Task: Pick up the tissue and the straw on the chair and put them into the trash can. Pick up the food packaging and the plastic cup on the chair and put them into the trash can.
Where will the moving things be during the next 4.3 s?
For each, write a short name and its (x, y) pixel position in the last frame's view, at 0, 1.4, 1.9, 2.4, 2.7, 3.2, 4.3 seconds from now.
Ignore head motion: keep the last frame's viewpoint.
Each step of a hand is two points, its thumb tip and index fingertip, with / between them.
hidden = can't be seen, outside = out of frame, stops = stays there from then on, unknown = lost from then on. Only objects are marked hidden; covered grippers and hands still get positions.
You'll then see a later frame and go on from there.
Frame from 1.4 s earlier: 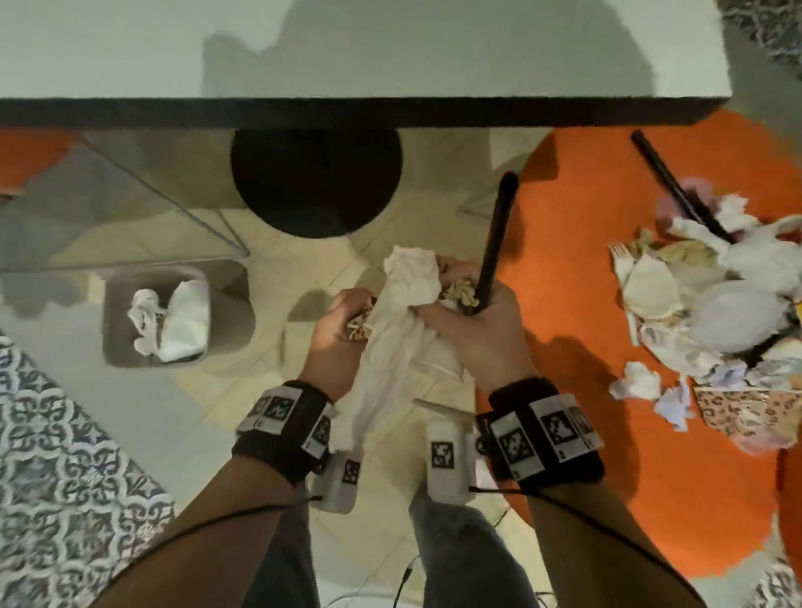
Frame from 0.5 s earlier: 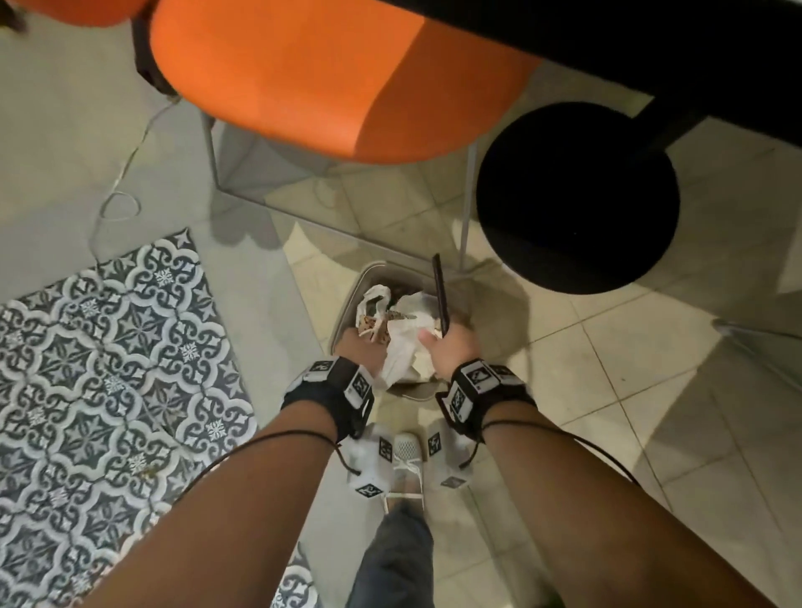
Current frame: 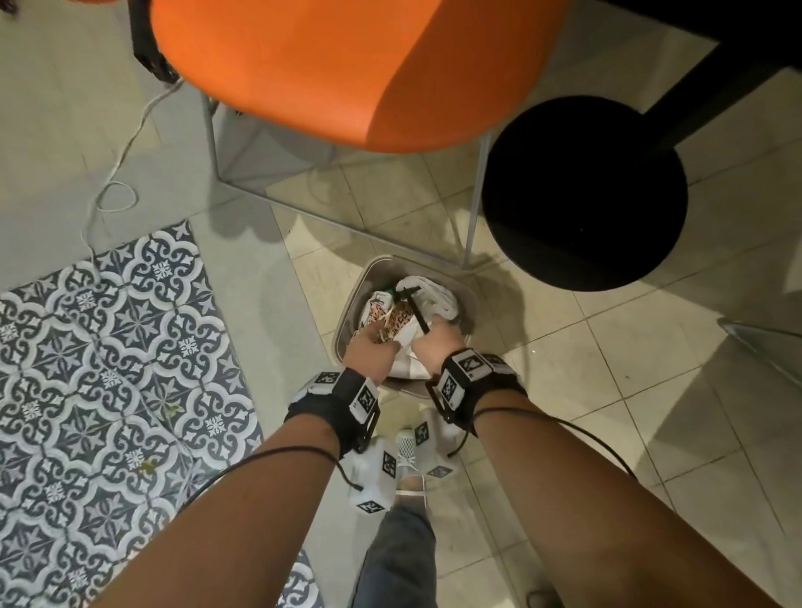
white tissue bunch with black straw and wrapper: (407, 331) (513, 399) stops
left hand: (397, 343)/(383, 322) outside outside outside outside outside outside
right hand: (418, 341)/(429, 323) outside outside outside outside outside outside

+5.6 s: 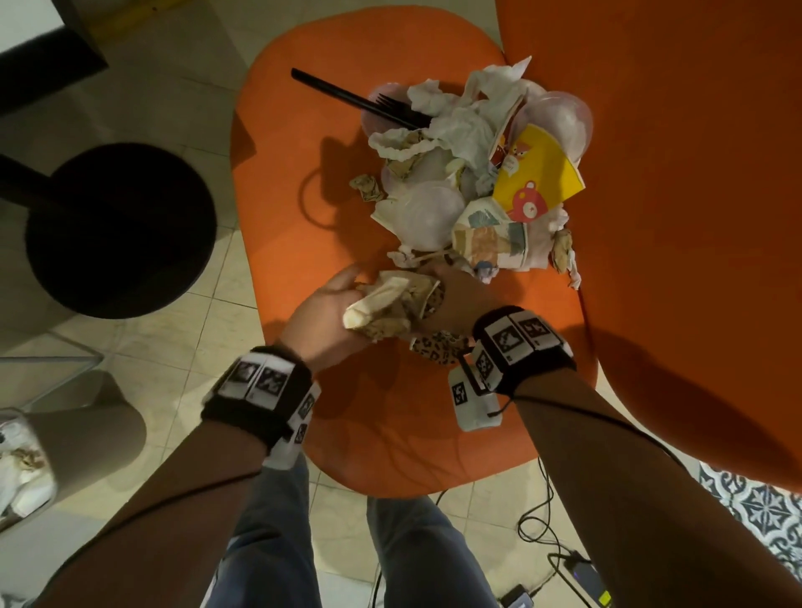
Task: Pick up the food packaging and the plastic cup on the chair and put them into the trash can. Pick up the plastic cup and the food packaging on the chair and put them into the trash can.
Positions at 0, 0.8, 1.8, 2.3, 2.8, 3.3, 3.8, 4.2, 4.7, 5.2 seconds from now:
crumpled cream food packaging: (378, 305) (317, 287) outside outside outside outside outside hidden hidden hidden
leopard-print packaging with plastic cup: (436, 323) (440, 315) outside outside outside outside outside hidden hidden hidden
clear plastic cup: (429, 214) (429, 214) (429, 214) (429, 214) (429, 214) (429, 214) (429, 214) (429, 214) (432, 208) (410, 239)
white and teal printed food packaging: (499, 238) (499, 238) (499, 238) (499, 238) (499, 238) (499, 238) (499, 238) (499, 238) (493, 246) (482, 240)
left hand: (380, 333)/(379, 310) (357, 316)/(347, 288) outside outside outside outside (114, 372)/(126, 356) (335, 294)/(344, 282) (459, 224)/(417, 201) (431, 242)/(400, 210)
right hand: (408, 330)/(416, 272) (431, 316)/(453, 261) outside outside outside/(36, 424) outside/(4, 442) (156, 335)/(147, 324) (363, 350)/(351, 330) (499, 227)/(540, 259) (483, 216)/(498, 234)

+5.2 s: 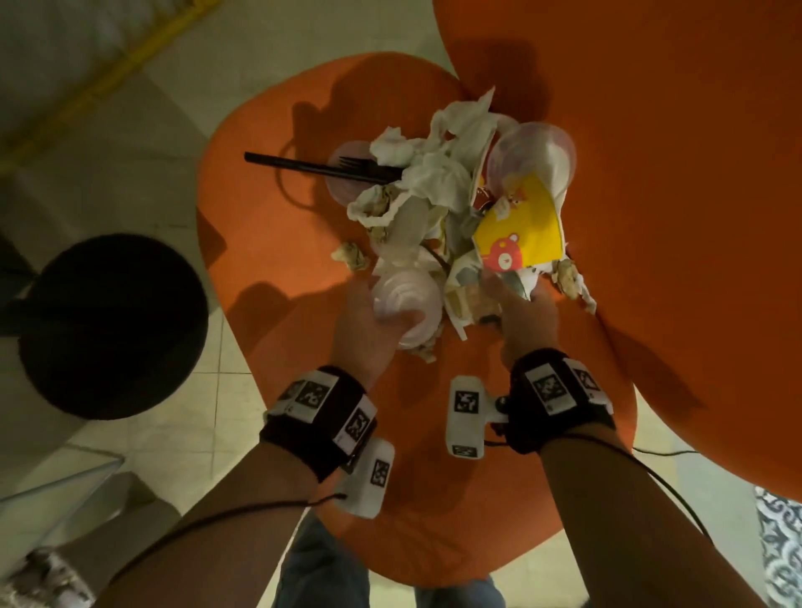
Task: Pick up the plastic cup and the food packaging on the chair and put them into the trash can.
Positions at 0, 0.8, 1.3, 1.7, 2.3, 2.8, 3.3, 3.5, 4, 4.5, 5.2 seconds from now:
clear plastic cup: (407, 306) (452, 355) (473, 350) (458, 356) (467, 320) (475, 341) (406, 390) (452, 403) (505, 423) (413, 427) (312, 450)
flattened yellow bear-print paper cup: (520, 228) (520, 228) (520, 228) (520, 228) (486, 291) (465, 329) (438, 377) (494, 399) (558, 459) (459, 429) (303, 461)
white and teal printed food packaging: (482, 288) (538, 357) (572, 352) (592, 360) (587, 389) (545, 324) (504, 252) (539, 274) (612, 375) (543, 419) (408, 445)
left hand: (430, 309)/(389, 276) (450, 360)/(439, 334) (476, 358)/(460, 314) (466, 361)/(449, 330) (465, 337)/(464, 299) (483, 350)/(475, 302) (432, 401)/(409, 379) (463, 420)/(455, 366) (510, 430)/(498, 374) (436, 446)/(404, 380) (321, 461)/(300, 429)
right hand: (478, 267)/(497, 274) (525, 352)/(533, 326) (556, 352)/(574, 323) (559, 360)/(590, 325) (548, 383)/(570, 368) (515, 312)/(537, 288) (494, 228)/(504, 206) (522, 260)/(538, 246) (573, 369)/(624, 295) (526, 408)/(542, 378) (416, 429)/(428, 416)

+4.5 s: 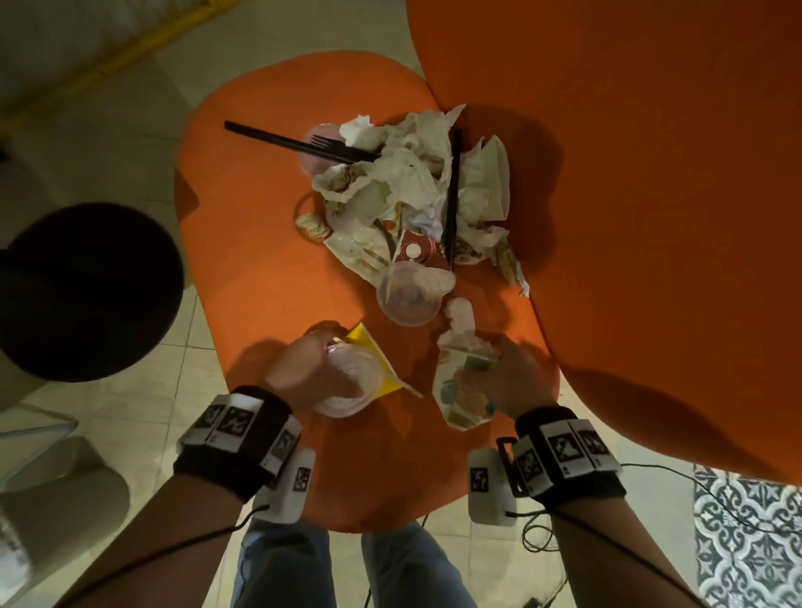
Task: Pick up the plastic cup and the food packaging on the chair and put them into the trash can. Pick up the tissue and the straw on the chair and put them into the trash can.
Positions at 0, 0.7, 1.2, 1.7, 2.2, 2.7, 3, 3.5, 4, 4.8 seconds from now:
clear plastic cup: (350, 379) (250, 386) outside outside hidden hidden hidden hidden hidden hidden
flattened yellow bear-print paper cup: (376, 359) (221, 365) outside outside outside outside outside outside outside outside
white and teal printed food packaging: (465, 376) (371, 360) (62, 475) outside (53, 516) (19, 519) (15, 521) (42, 527) (8, 553) outside
left hand: (366, 394)/(349, 339) (258, 397)/(241, 363) outside outside outside outside outside outside outside outside
right hand: (456, 373)/(476, 350) (347, 372)/(360, 363) outside outside (2, 559)/(9, 526) outside outside outside outside outside

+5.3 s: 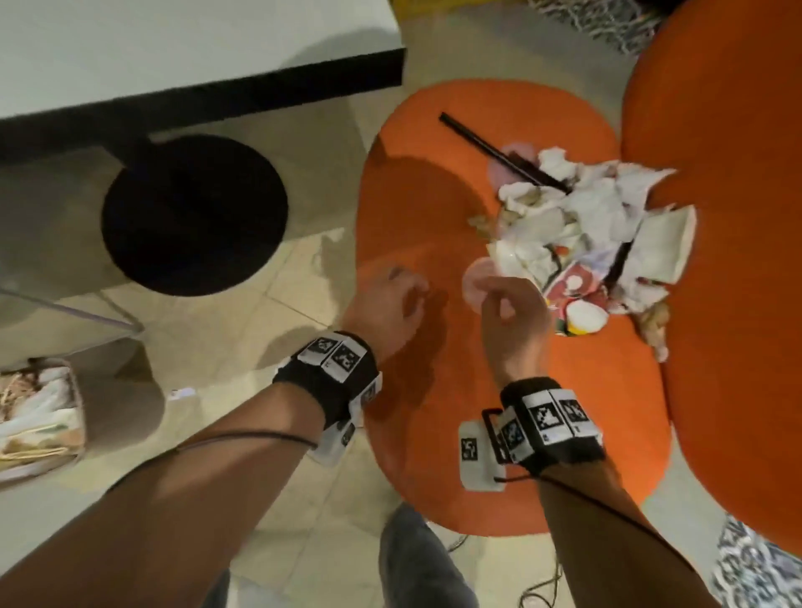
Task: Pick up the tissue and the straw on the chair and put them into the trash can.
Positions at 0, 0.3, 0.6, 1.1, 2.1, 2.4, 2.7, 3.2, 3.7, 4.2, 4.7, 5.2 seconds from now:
long white tissue: (594, 209) (594, 209) (594, 209) (594, 209) (566, 206) (557, 199) (549, 215) (556, 215) (577, 239) (564, 272) (538, 245) (202, 319)
black straw: (489, 148) (489, 148) (489, 148) (489, 148) (489, 148) (480, 111) (459, 128) (491, 152) (534, 185) (595, 232) (534, 212) (148, 331)
black straw: (620, 259) (620, 259) (620, 259) (620, 259) (601, 257) (594, 246) (595, 249) (655, 275) (651, 303) (638, 324) (610, 332) (343, 326)
left hand: (420, 301)/(426, 287) (524, 297)/(493, 242) (517, 311)/(506, 254) (573, 228)/(554, 184) (539, 177)/(573, 158) (508, 213)/(533, 155) (503, 229)/(525, 172) (515, 215)/(501, 205) (552, 241)/(561, 204) (619, 262)/(600, 247) (580, 262)/(594, 211) (209, 338)/(182, 295)
right hand: (495, 293)/(476, 286) (634, 304)/(676, 282) (615, 319)/(663, 297) (624, 321)/(637, 318) (579, 277)/(614, 287) (555, 255)/(606, 264) (558, 269)/(601, 271) (607, 271)/(630, 255) (610, 295)/(680, 272) (595, 338)/(614, 310) (561, 335)/(574, 288) (306, 364)/(293, 328)

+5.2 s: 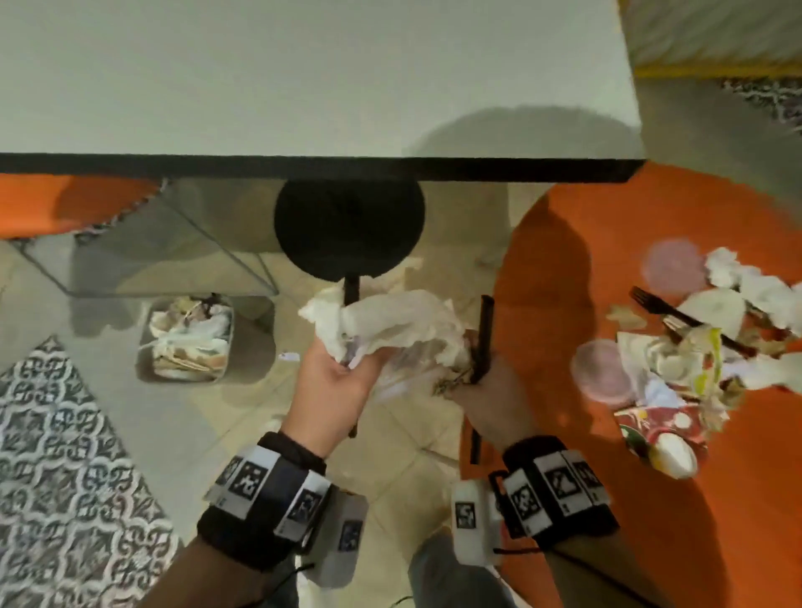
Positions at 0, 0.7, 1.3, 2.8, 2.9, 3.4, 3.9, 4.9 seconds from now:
long white tissue: (382, 321) (114, 316) (172, 318) (173, 332) (169, 330) (201, 345) (187, 341) (189, 346)
black straw: (351, 320) (88, 344) hidden (152, 321) (145, 321) (175, 342) (161, 335) (164, 338)
black straw: (481, 364) (180, 308) (197, 323) (203, 351) (203, 339) (216, 362) (207, 372) (207, 365)
left hand: (395, 342)/(394, 304) (96, 320)/(87, 320) (162, 335)/(162, 325) (163, 350)/(171, 346) (161, 348)/(166, 345) (183, 360)/(187, 360) (174, 361)/(171, 357) (175, 366)/(161, 345)
right hand: (439, 384)/(439, 350) (160, 325)/(170, 311) (183, 337)/(188, 319) (192, 361)/(184, 350) (191, 354)/(185, 342) (208, 364)/(213, 350) (185, 383)/(197, 355) (215, 370)/(200, 356)

